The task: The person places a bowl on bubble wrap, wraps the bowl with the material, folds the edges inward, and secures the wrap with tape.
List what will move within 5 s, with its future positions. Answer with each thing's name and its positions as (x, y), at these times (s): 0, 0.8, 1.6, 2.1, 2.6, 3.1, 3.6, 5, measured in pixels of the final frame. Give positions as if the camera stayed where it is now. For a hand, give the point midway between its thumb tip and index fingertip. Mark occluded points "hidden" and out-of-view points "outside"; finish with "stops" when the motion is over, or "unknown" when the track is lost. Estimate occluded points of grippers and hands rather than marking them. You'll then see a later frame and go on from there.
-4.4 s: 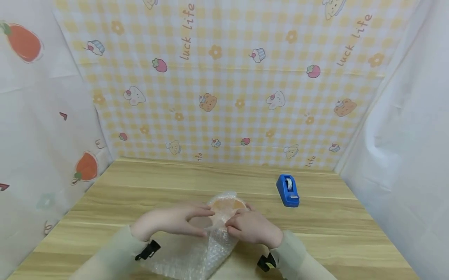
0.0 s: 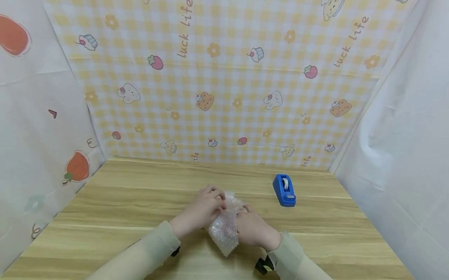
left hand: (221, 211) (220, 218) (221, 225) (218, 227) (219, 228) (219, 228) (223, 221) (225, 223)
right hand: (221, 230) (221, 230) (227, 232) (232, 229) (224, 220) (223, 222) (221, 223) (263, 189)

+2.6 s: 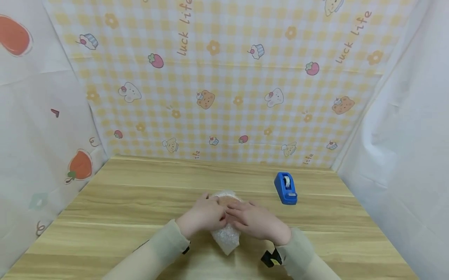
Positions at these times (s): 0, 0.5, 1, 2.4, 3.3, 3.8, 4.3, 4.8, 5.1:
right hand: (225, 218) (223, 220) (222, 221) (264, 187) (290, 195) stops

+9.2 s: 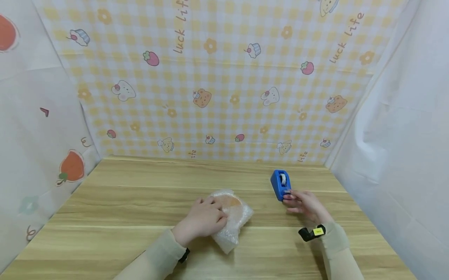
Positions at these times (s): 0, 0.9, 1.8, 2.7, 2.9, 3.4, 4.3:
strip of clear tape: (287, 191) (288, 192) (288, 197) (288, 203) (287, 202) (287, 204) (285, 206)
right hand: (287, 195) (288, 196) (285, 200) (284, 203) (285, 203) (284, 205) (284, 208)

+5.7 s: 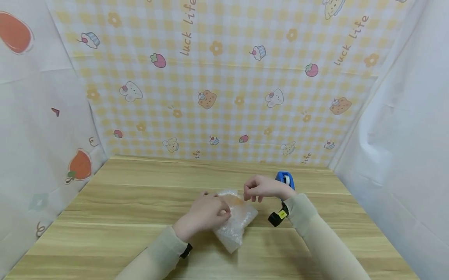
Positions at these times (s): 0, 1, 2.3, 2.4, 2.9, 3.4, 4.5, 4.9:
strip of clear tape: (244, 200) (233, 196) (232, 197) (232, 197) (232, 195) (229, 194) (228, 196) (229, 199)
left hand: (227, 216) (228, 200) (226, 202) (226, 202) (225, 200) (223, 200) (221, 202) (221, 205)
right hand: (247, 196) (236, 203) (233, 199) (233, 199) (235, 194) (233, 192) (232, 201) (232, 202)

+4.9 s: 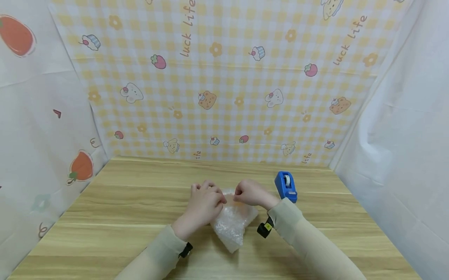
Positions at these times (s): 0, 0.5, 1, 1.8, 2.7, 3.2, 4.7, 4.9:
left hand: (221, 205) (224, 211) (225, 218) (227, 222) (227, 223) (229, 220) stops
right hand: (233, 201) (232, 203) (233, 204) (233, 205) (229, 204) (226, 194) (233, 206) (233, 207)

